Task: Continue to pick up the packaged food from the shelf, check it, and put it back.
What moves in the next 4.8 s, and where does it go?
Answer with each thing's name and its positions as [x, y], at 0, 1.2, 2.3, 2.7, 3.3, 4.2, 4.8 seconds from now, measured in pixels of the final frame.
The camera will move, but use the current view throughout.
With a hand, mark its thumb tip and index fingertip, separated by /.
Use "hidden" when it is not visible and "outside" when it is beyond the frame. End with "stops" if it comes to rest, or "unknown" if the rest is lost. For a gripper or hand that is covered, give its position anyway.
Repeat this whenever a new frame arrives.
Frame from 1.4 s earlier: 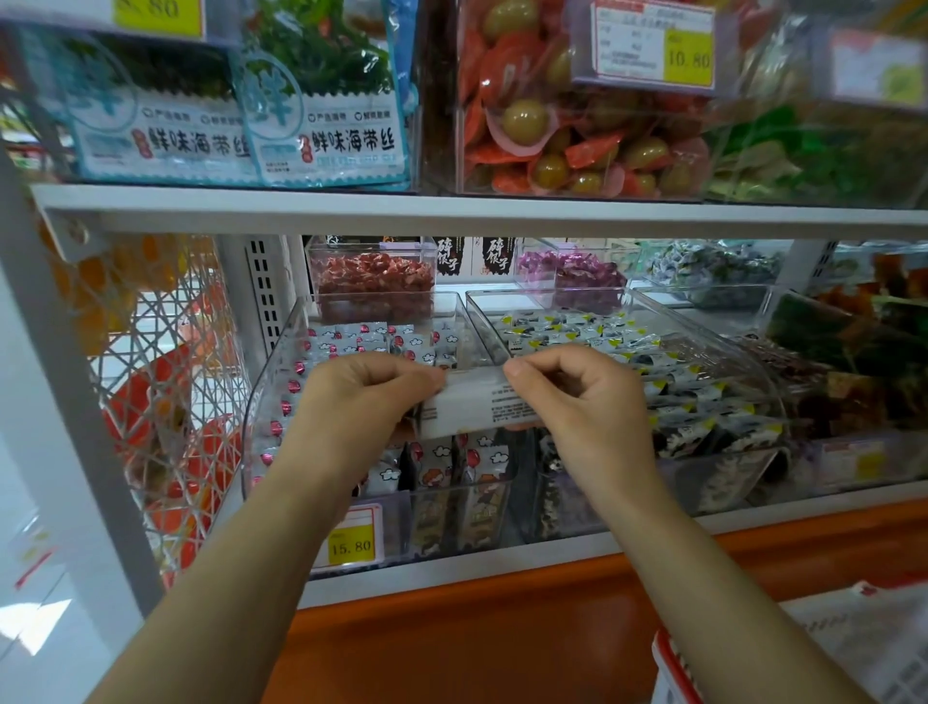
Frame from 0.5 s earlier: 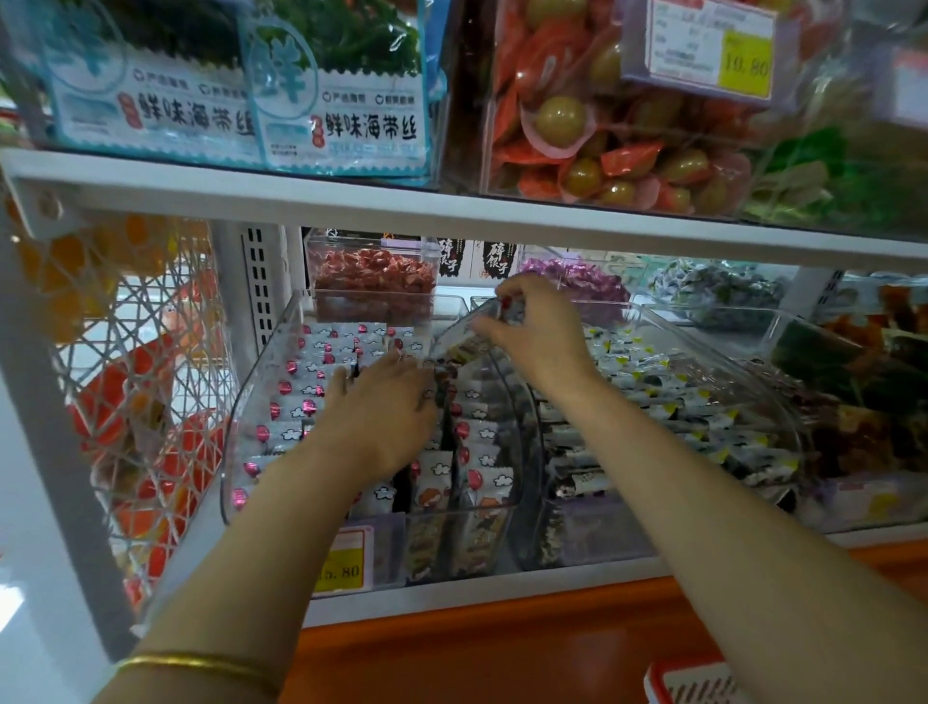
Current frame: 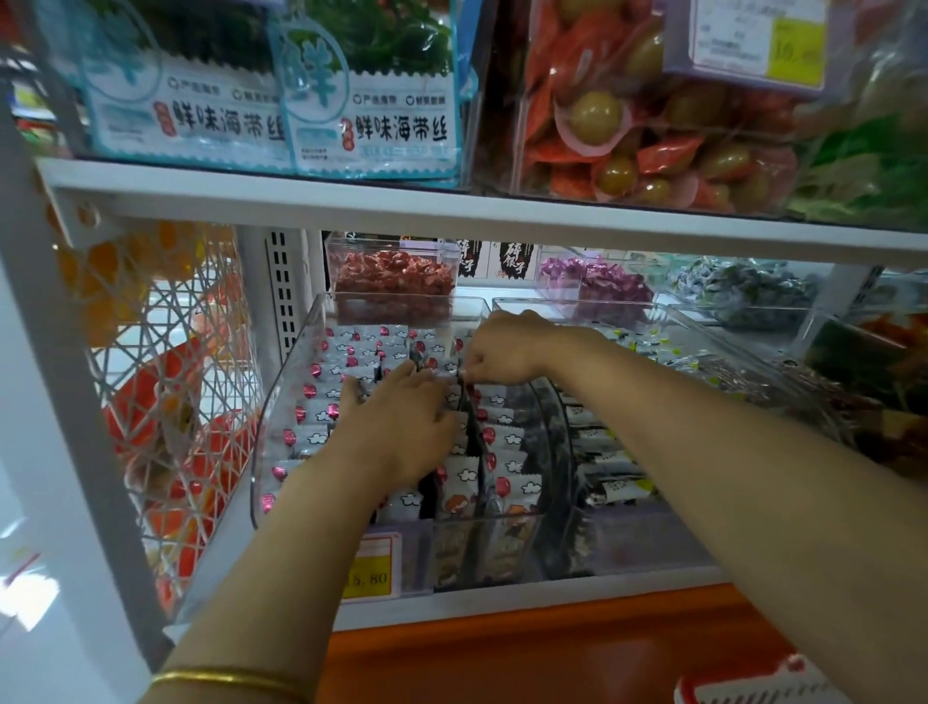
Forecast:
small cartoon-printed snack packet: hidden [523, 362] [525, 398] [523, 386] [518, 385] [536, 440] [530, 428]
left hand: [448, 400]/[451, 369] [445, 355]/[433, 335] [453, 387]/[457, 395] [455, 361]/[456, 392] [471, 367]/[481, 386] [498, 429]/[489, 441] [489, 417]/[495, 388]
right hand: [463, 367]/[487, 385] [593, 340]/[605, 353] [587, 364]/[584, 389] [595, 366]/[583, 388] [569, 395]/[572, 361] [563, 385]/[557, 401] [570, 386]/[560, 423]

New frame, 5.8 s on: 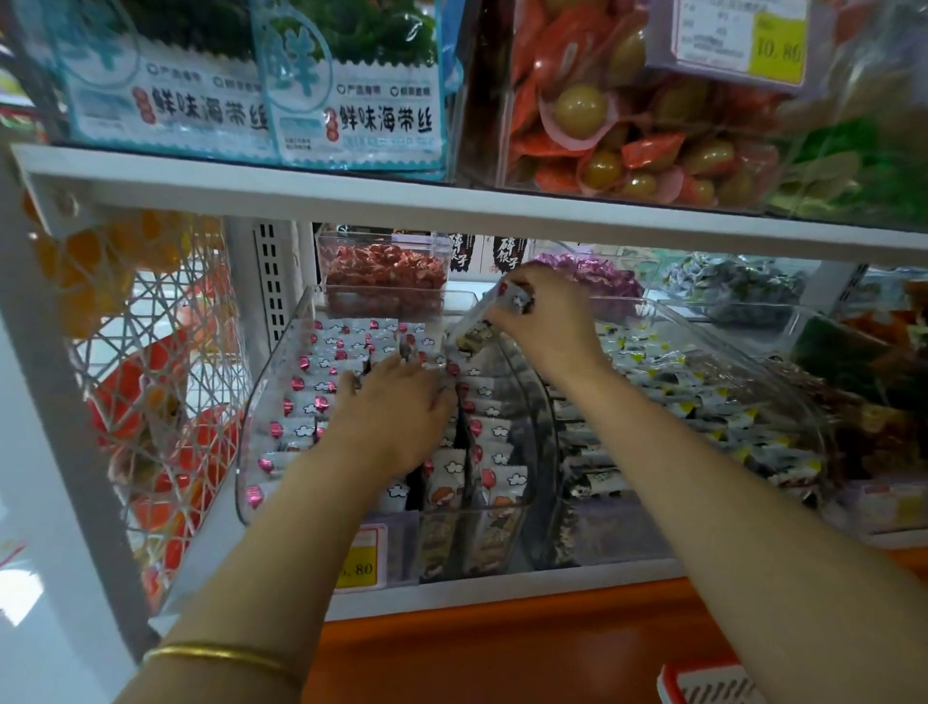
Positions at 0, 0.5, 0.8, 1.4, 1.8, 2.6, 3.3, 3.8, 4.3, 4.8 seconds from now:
small cartoon-printed snack packet: [484, 318] [450, 358] hidden hidden hidden hidden hidden hidden hidden hidden
small cartoon-printed snack packet: hidden hidden hidden [475, 316] [519, 372] [505, 379] [527, 399] [516, 430] [511, 416] [496, 372]
left hand: [449, 383]/[441, 377] [442, 387]/[442, 362] [430, 387]/[427, 361] [405, 352]/[410, 331] [448, 362]/[462, 363] [424, 365]/[434, 374] [482, 381]/[486, 329] [483, 384]/[467, 431] [484, 397]/[490, 358] [457, 354]/[472, 380]
right hand: [488, 304]/[498, 284] [460, 336]/[449, 340] [463, 332]/[456, 326] [511, 280]/[526, 280] [590, 351]/[599, 359] [585, 371]/[577, 367] [571, 369]/[559, 387] [553, 378]/[544, 406] [554, 383]/[534, 404] [523, 389]/[541, 335]

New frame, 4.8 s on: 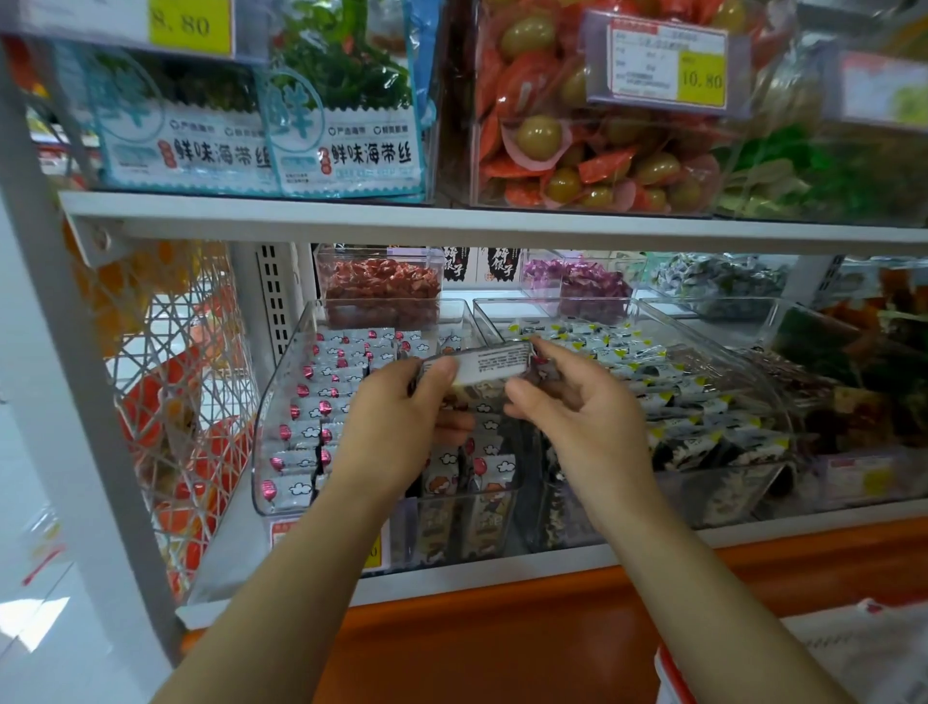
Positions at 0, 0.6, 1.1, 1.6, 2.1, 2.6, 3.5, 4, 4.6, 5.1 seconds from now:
small cartoon-printed snack packet: [481, 369] [464, 314] [446, 350] hidden hidden hidden hidden hidden hidden hidden
small cartoon-printed snack packet: hidden hidden hidden hidden [449, 318] [491, 388] [493, 383] [493, 374] [497, 391] [508, 405]
left hand: [446, 354]/[460, 377] [465, 400]/[444, 367] [464, 401]/[445, 372] [463, 401]/[445, 372] [448, 385]/[436, 357] [425, 384]/[440, 383] [417, 375]/[431, 381] [418, 364]/[409, 368] [442, 388]/[443, 354] [463, 399]/[467, 367]
right hand: [506, 382]/[521, 333] [468, 300]/[477, 288] [463, 336]/[452, 350] [451, 328]/[445, 320] [473, 278]/[470, 276] [547, 354]/[545, 367] [563, 365]/[554, 385] [570, 353]/[549, 364] [546, 372]/[529, 359] [548, 374]/[545, 399]

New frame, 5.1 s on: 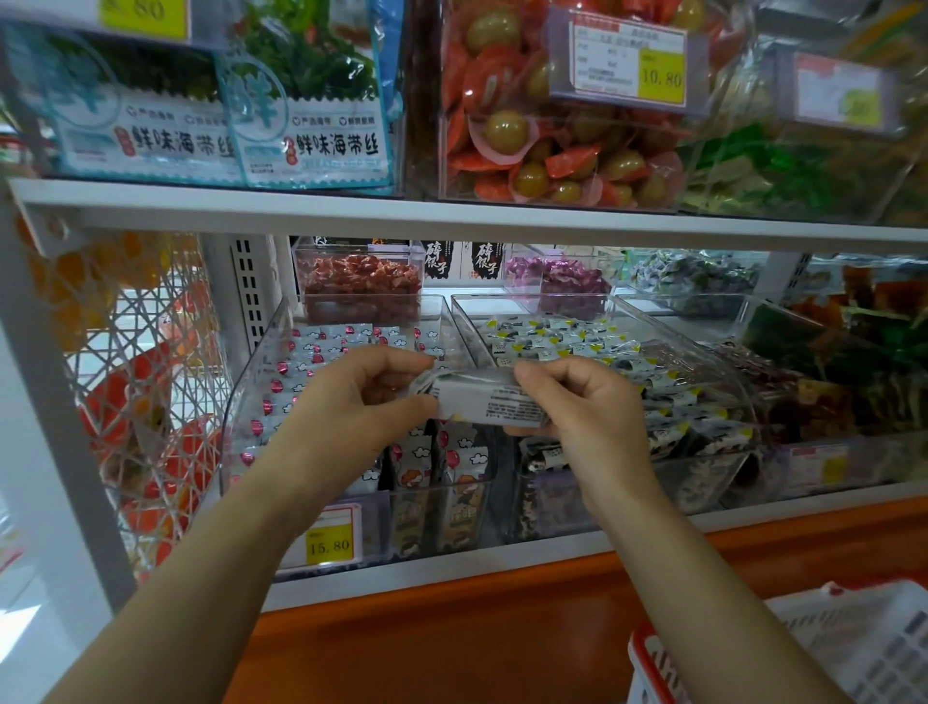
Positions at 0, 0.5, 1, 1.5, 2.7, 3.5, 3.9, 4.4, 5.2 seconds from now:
small cartoon-printed snack packet: [480, 398] [459, 420] [476, 406] [489, 391] [465, 290] [439, 285] [432, 292] [422, 328] hidden
left hand: [435, 391]/[438, 359] [434, 383]/[414, 425] [439, 391]/[446, 368] [434, 360]/[443, 332] [447, 337]/[431, 352] [434, 352]/[435, 344] [431, 347]/[434, 345] [399, 334]/[387, 355] [415, 355]/[404, 349]
right hand: [519, 367]/[516, 392] [491, 382]/[489, 399] [509, 377]/[503, 395] [525, 365]/[516, 384] [478, 283]/[489, 284] [443, 277]/[447, 256] [435, 284]/[433, 266] [422, 328]/[421, 310] [442, 312]/[428, 318]

